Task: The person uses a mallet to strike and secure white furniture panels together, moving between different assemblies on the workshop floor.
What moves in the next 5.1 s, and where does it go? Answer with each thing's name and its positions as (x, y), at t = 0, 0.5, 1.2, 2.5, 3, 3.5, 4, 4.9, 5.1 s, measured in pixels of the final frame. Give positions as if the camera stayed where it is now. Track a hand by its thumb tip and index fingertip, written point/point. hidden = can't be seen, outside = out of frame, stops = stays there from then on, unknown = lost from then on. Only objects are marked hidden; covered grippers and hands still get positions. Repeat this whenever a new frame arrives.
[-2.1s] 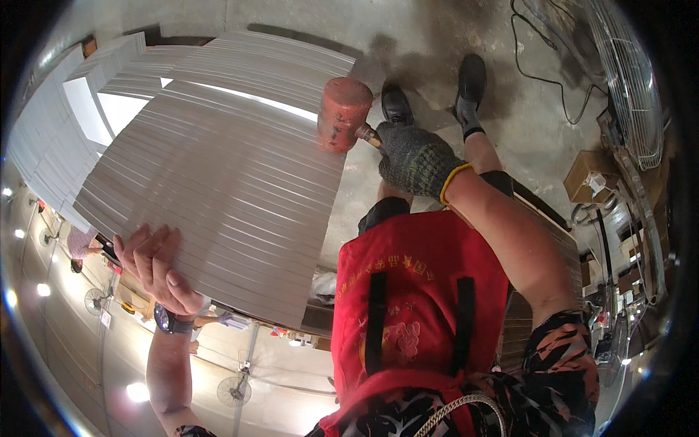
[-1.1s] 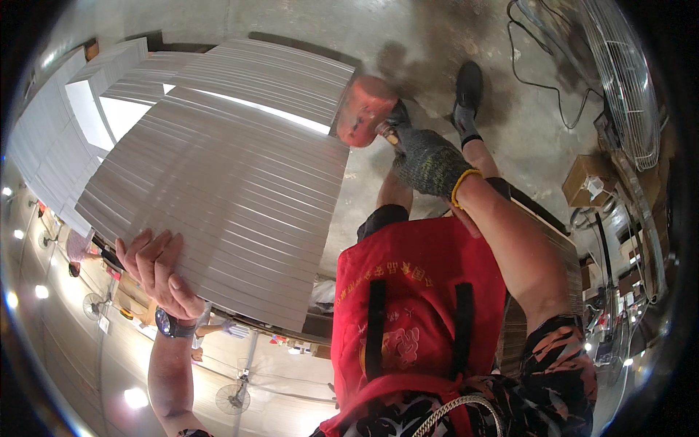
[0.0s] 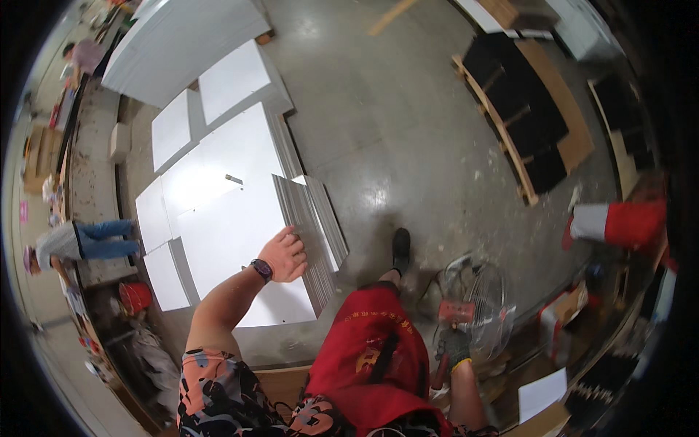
red rubber mallet: (455, 315) (510, 282) (458, 135) (320, 230) (322, 234) (319, 236) (325, 234) (321, 240) (317, 239)
left hand: (304, 264)/(298, 259) (307, 270)/(302, 266) (256, 221)/(243, 206) (227, 204)/(228, 207) stops
right hand: (444, 332)/(445, 337) (499, 313)/(504, 311) (460, 161)/(461, 164) (308, 253)/(313, 246) (310, 255)/(316, 250) (302, 251)/(312, 248) (306, 251)/(317, 247) (310, 255)/(314, 251) (307, 256)/(312, 246)

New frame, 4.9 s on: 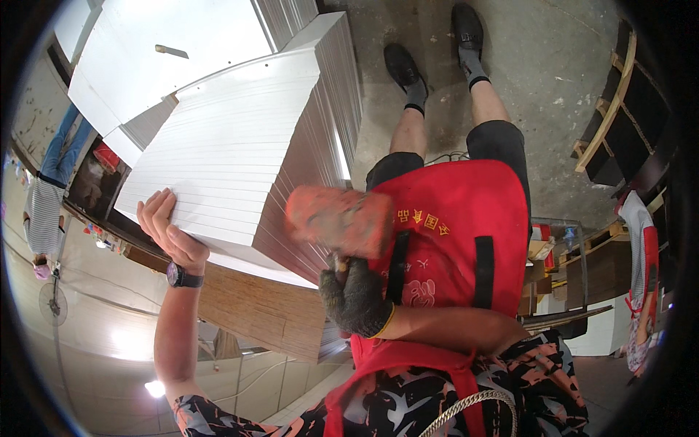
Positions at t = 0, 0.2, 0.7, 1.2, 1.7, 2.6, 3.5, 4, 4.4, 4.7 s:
red rubber mallet: (340, 224) (335, 236) (328, 233) (338, 196) (324, 199) (345, 161) (341, 181) (341, 154) (332, 154) (340, 128)
right hand: (325, 274)/(331, 264) (323, 290)/(330, 280) (323, 286)/(333, 267) (321, 257)/(335, 234) (320, 259)/(328, 243) (320, 225)/(337, 213) (321, 243)/(334, 225) (325, 215)/(341, 203) (324, 212)/(338, 200) (328, 183)/(345, 173)

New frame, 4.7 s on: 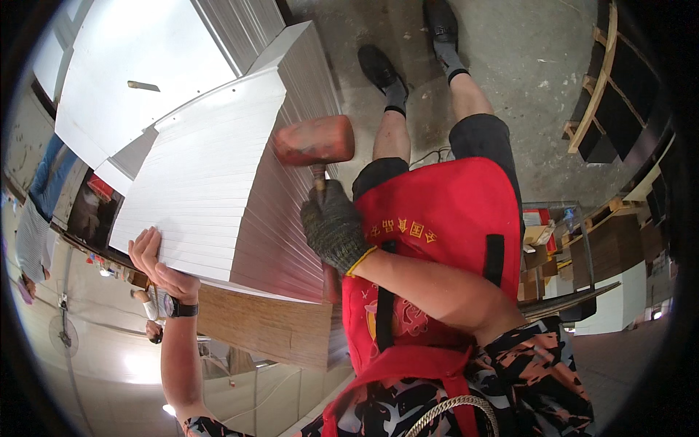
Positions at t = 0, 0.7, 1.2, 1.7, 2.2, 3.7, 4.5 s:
red rubber mallet: (315, 144) (332, 120) (343, 105) (341, 106) (327, 114) (316, 166) (325, 228)
right hand: (308, 201)/(325, 189) (318, 178)/(330, 170) (317, 155)/(328, 149) (320, 156)/(330, 150) (317, 162)/(327, 157) (308, 230)/(321, 213) (313, 283)/(322, 267)

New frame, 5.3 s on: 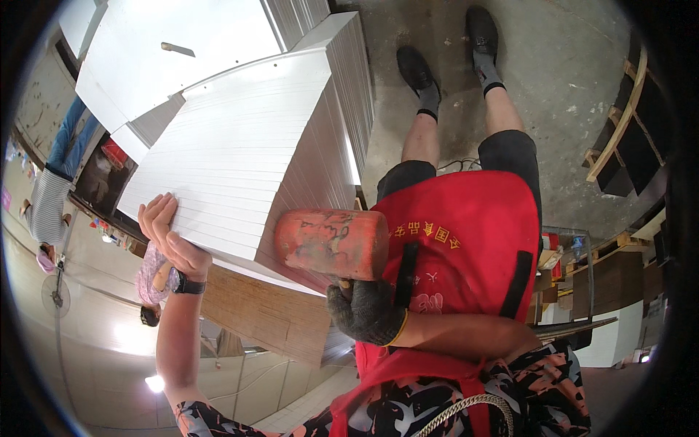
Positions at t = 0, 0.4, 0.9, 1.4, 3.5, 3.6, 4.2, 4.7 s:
red rubber mallet: (331, 246) (331, 267) (331, 266) (333, 276) (230, 150) (228, 148) (246, 90) (274, 97)
right hand: (343, 294)/(341, 290) (334, 310)/(336, 300) (342, 310)/(338, 296) (340, 312)/(342, 304) (350, 168)/(307, 133) (351, 169)/(306, 134) (353, 120)/(321, 90) (354, 103)/(335, 84)

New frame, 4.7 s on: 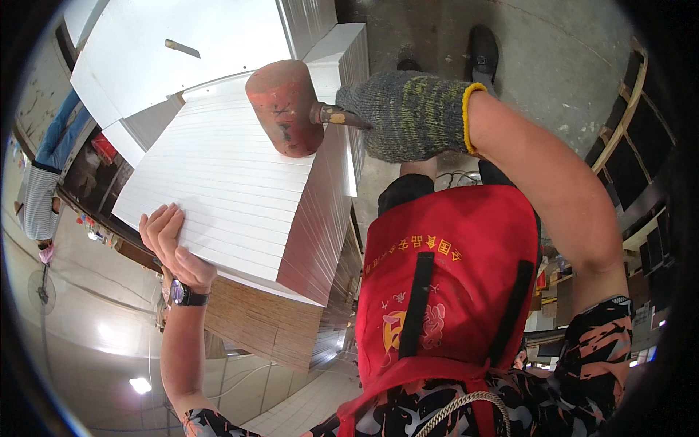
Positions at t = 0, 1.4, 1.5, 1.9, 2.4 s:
red rubber mallet: (287, 109) (315, 58) (315, 74) (403, 100) (397, 130)
right hand: (368, 122)/(350, 101) (360, 86)/(359, 78) (360, 90)/(354, 82) (387, 162)/(393, 155) (362, 176)/(371, 171)

